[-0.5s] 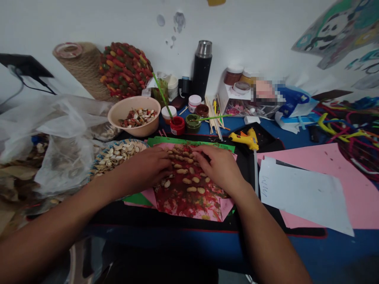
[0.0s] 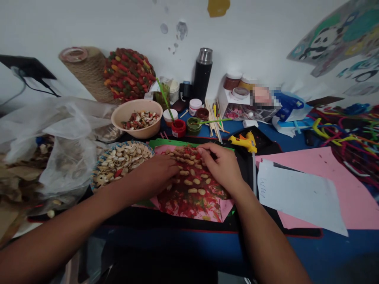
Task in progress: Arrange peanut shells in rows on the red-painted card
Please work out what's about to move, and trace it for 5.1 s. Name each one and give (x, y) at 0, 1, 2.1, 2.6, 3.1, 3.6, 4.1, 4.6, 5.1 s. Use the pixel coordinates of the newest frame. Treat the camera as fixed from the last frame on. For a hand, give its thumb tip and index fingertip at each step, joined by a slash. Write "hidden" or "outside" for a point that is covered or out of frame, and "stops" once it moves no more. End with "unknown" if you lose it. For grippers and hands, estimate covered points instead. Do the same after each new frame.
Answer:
red-painted pink card: (192, 183) (186, 182) (187, 173) (190, 175) (192, 172) (193, 172) (193, 171) (193, 169) (196, 169)
left hand: (176, 180)/(174, 181) (157, 178)/(157, 176) (192, 204)/(189, 205) (159, 195)/(160, 194) (155, 188)/(158, 178) (166, 209)/(171, 204) (160, 201)/(162, 201) (171, 175)/(173, 176) (179, 181)/(176, 184)
right hand: (200, 150)/(196, 151) (211, 140)/(209, 143) (216, 174)/(213, 175) (228, 176)/(224, 176) (217, 176)/(214, 179) (217, 178)/(213, 180) (215, 180)/(210, 182) (211, 182)/(207, 181) (213, 182)/(208, 182)

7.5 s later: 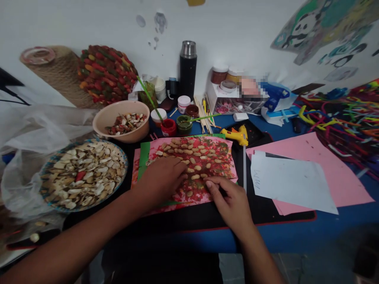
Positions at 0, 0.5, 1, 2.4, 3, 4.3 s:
red-painted pink card: (191, 170) (187, 170) (187, 168) (180, 168) (184, 167) (184, 168)
yellow glue gun: (238, 136) (238, 136) (238, 136) (238, 136) (238, 136) (235, 129)
left hand: (185, 175)/(182, 176) (189, 204)/(189, 197) (183, 201)/(183, 199) (180, 198)/(179, 203) stops
right hand: (209, 183)/(204, 183) (221, 177)/(215, 181) (236, 163)/(230, 162) (217, 154)/(211, 154) (235, 139)/(231, 137) (236, 133)/(235, 131)

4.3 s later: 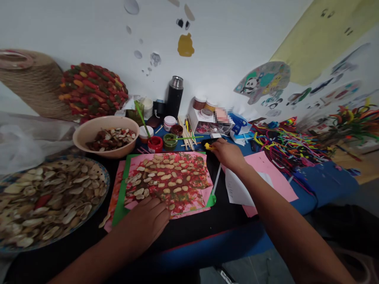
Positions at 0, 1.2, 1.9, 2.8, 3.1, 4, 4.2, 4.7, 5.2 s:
left hand: (165, 213)/(165, 221) (168, 219)/(166, 223) (132, 193)/(145, 191) (177, 195)/(174, 197) (151, 180)/(150, 180) (151, 181)/(146, 183) (152, 184)/(147, 185) (143, 179)/(139, 178) (155, 189)/(151, 194)
right hand: (213, 150)/(212, 148) (218, 189)/(213, 185) (201, 192)/(197, 189) (205, 194)/(198, 192) (204, 194)/(197, 192) stops

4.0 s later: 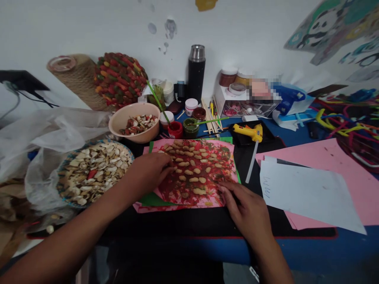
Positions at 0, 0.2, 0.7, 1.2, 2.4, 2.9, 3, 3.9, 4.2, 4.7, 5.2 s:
peanut shell: hidden hidden hidden (175, 175) (178, 186) stops
left hand: (171, 167)/(167, 169) (172, 170)/(167, 170) (163, 164)/(161, 163) (172, 176)/(170, 180) (167, 163)/(165, 165) (151, 154)/(149, 156) (134, 145)/(133, 148) (146, 164)/(145, 164) (153, 166)/(153, 167) (171, 168)/(167, 170) (155, 162)/(153, 160)

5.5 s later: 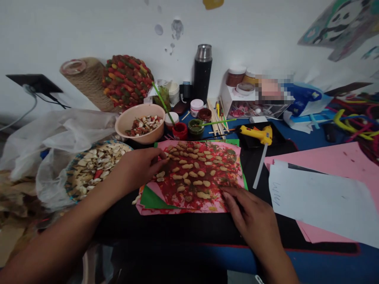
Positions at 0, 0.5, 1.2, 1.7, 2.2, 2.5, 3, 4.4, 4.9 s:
peanut shell: (160, 174) (219, 181) stops
left hand: (165, 160)/(163, 162) (216, 182)/(216, 187) (156, 173)/(153, 175) (160, 174)/(159, 177) (184, 170)/(182, 172) (226, 164)/(225, 169) (201, 149)/(200, 147) (161, 153)/(161, 152) (160, 157)/(157, 160)
right hand: (226, 194)/(220, 191) (236, 197)/(228, 194) (228, 197)/(221, 192) (227, 196)/(220, 191) (227, 196)/(220, 192) (227, 196)/(221, 194) (229, 198)/(221, 193) (225, 196)/(219, 191) (226, 196)/(219, 191)

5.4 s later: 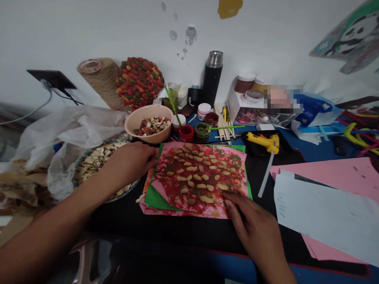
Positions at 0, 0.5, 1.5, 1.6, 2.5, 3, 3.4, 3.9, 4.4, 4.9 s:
left hand: (158, 161)/(152, 162) (161, 157)/(157, 160) (173, 161)/(175, 159) (173, 161)/(173, 160) (174, 159)/(169, 158) (169, 162)/(166, 160) (171, 160)/(166, 161) (196, 139)/(190, 140) (261, 114)/(253, 117) (236, 129)/(235, 130)

